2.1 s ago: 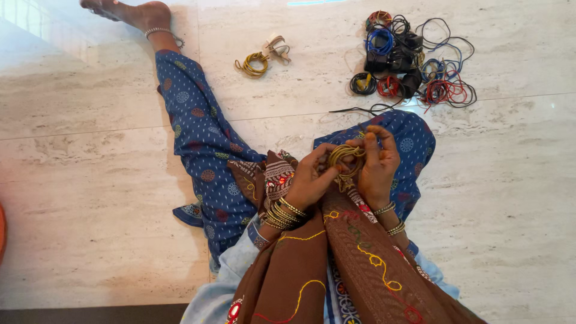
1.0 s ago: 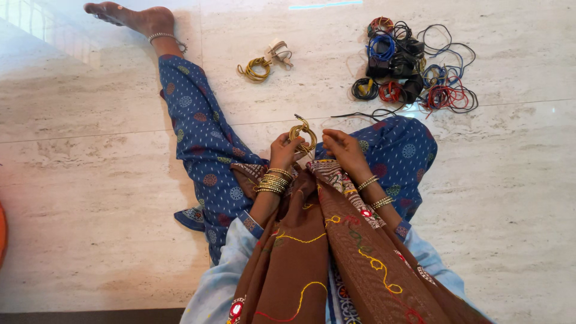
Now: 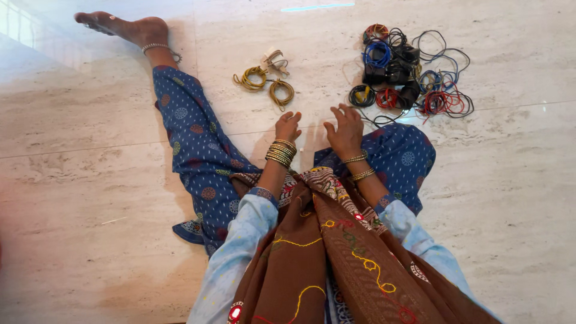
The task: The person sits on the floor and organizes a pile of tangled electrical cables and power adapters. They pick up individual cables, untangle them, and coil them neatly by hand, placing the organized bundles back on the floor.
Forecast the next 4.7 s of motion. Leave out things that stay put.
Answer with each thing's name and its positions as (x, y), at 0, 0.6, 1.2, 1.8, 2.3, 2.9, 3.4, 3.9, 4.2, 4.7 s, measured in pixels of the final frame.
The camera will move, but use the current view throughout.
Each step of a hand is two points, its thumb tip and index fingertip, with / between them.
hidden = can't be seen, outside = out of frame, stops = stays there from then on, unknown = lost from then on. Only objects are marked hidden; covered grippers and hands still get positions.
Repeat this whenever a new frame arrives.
black cable with yellow plugs: (362, 96) (361, 87) (350, 98) (334, 118) (309, 120) (344, 134) (344, 149) (346, 149) (342, 140) (351, 131)
left hand: (301, 109)/(294, 109) (333, 149)/(320, 131) (330, 148)/(321, 137) (332, 124)/(337, 121) (301, 118)/(306, 119) (334, 128)/(336, 116) (340, 140)/(341, 133) (333, 139)/(337, 133) (325, 130)/(327, 125) (330, 123)/(331, 119)
right hand: (324, 124)/(330, 108) (344, 93)/(352, 83) (340, 107)/(349, 96) (348, 122)/(344, 116) (404, 120)/(405, 113) (380, 129)/(384, 122) (385, 138)/(373, 133) (424, 128)/(405, 128) (415, 134)/(422, 115) (426, 127)/(420, 127)

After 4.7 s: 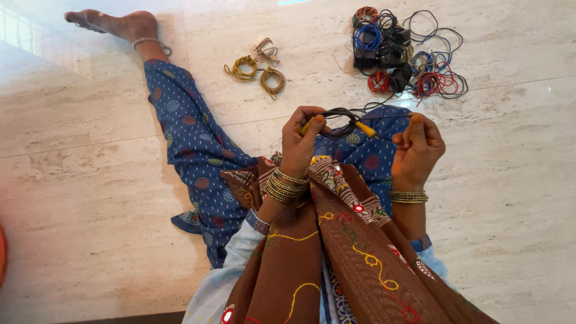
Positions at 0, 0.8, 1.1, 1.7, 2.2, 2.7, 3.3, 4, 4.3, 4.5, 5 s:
black cable with yellow plugs: (338, 123) (420, 115) (432, 123) (387, 150) (382, 154) (347, 125) (331, 147) (431, 123) (436, 140) (440, 131) (405, 128)
left hand: (322, 118)/(323, 114) (278, 107)/(278, 110) (233, 104)/(231, 106) (382, 140)/(379, 131) (380, 135)/(378, 133) (326, 109)/(329, 122) (330, 115)/(331, 110) (234, 107)/(229, 104) (249, 110)/(247, 107) (293, 115)/(292, 109) (384, 158)/(379, 120)
right hand: (418, 117)/(412, 117) (494, 116)/(483, 121) (543, 126)/(524, 128) (455, 123)/(438, 128) (445, 126)/(430, 128) (511, 116)/(490, 111) (369, 159)/(380, 132) (534, 138)/(539, 133) (530, 143)/(552, 129) (535, 142)/(534, 119) (450, 149)/(447, 112)

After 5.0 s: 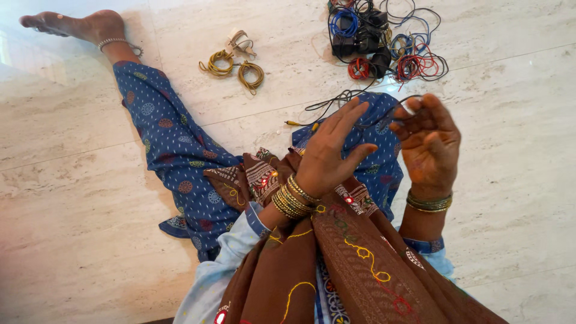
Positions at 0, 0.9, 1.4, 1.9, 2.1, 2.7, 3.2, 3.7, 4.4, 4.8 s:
black cable with yellow plugs: (387, 117) (281, 108) (349, 119) (339, 115) (338, 112) (330, 155) (387, 129) (402, 118) (308, 156) (327, 141)
left hand: (367, 149)/(359, 112) (253, 91)/(259, 92) (297, 127)/(305, 139) (207, 110)/(214, 113) (205, 110)/(216, 114) (313, 147)/(319, 153) (247, 149)/(252, 150) (237, 144)/(243, 147) (281, 154)/(286, 155) (254, 164)/(261, 170)
right hand: (432, 136)/(427, 98) (374, 146)/(369, 145) (498, 112)/(481, 117) (575, 139)/(554, 146) (554, 132)/(536, 133) (350, 153)/(342, 151) (546, 117)/(521, 126) (570, 111)/(563, 112) (303, 167)/(304, 136) (370, 127)/(363, 128)

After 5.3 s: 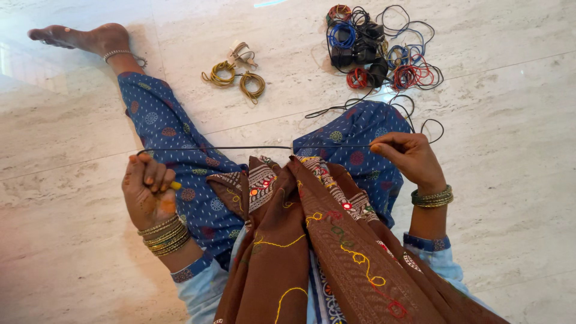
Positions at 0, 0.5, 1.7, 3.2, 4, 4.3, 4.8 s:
black cable with yellow plugs: (297, 147) (281, 117) (239, 154) (304, 138) (253, 144) (260, 149) (303, 119)
thin black cord: (340, 107) (340, 107) (340, 107) (340, 107) (331, 109) (327, 114) (314, 90)
left hand: (130, 158)/(144, 161) (194, 152)/(208, 153) (113, 168)/(125, 171) (282, 147)/(289, 157) (220, 141)/(232, 151) (235, 143)/(246, 154) (292, 128)/(301, 126)
right hand: (375, 145)/(372, 143) (348, 141)/(348, 138) (361, 152)/(362, 148) (332, 167)/(329, 165) (327, 115)/(329, 108) (319, 116)/(320, 109) (324, 124)/(325, 92)

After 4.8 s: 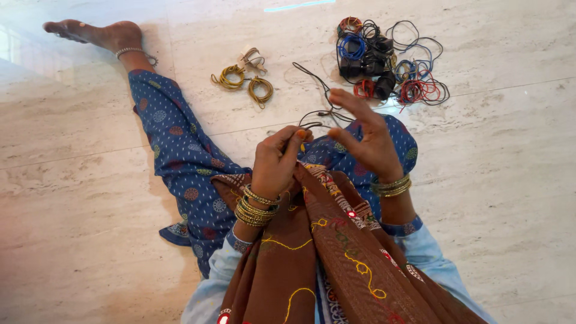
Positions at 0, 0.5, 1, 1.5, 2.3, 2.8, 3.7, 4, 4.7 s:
black cable with yellow plugs: (311, 128) (301, 131) (294, 142) (315, 141) (294, 139) (329, 158) (293, 141) (319, 154) (300, 148)
left hand: (301, 135)/(309, 134) (271, 117)/(288, 110) (282, 116)/(294, 109) (315, 146)/(328, 154) (289, 120)/(300, 115) (328, 162)/(337, 179) (285, 123)/(298, 121) (317, 152)/(326, 162) (284, 136)/(303, 149)
right hand: (333, 133)/(335, 102) (316, 144)/(306, 150) (290, 190)/(293, 187) (327, 149)/(326, 142) (296, 183)/(292, 176) (346, 129)/(346, 128) (302, 186)/(296, 178) (331, 154)/(333, 150) (324, 149)/(318, 150)

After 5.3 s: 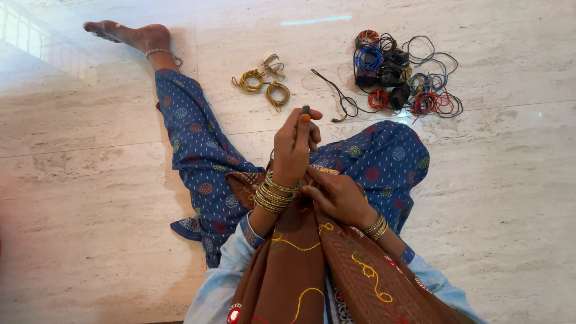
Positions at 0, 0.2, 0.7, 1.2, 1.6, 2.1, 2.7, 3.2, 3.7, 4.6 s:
black cable with yellow plugs: (307, 126) (323, 135) (336, 150) (291, 120) (311, 136) (236, 104) (313, 134) (281, 98) (331, 142) (308, 126)
left hand: (308, 115)/(318, 117) (323, 131)/(325, 130) (334, 150)/(338, 166) (288, 110)/(304, 113) (308, 124)/(312, 131) (208, 95)/(220, 94) (302, 118)/(318, 130) (282, 92)/(294, 92) (325, 135)/(334, 155) (309, 115)/(314, 122)
right hand: (306, 189)/(304, 175) (315, 185)/(316, 178) (345, 149)/(345, 146) (307, 156)/(302, 146) (312, 155)/(309, 154) (294, 191)/(301, 153) (306, 153)/(341, 107) (290, 177)/(285, 162) (349, 121)/(347, 120) (325, 157)/(322, 157)

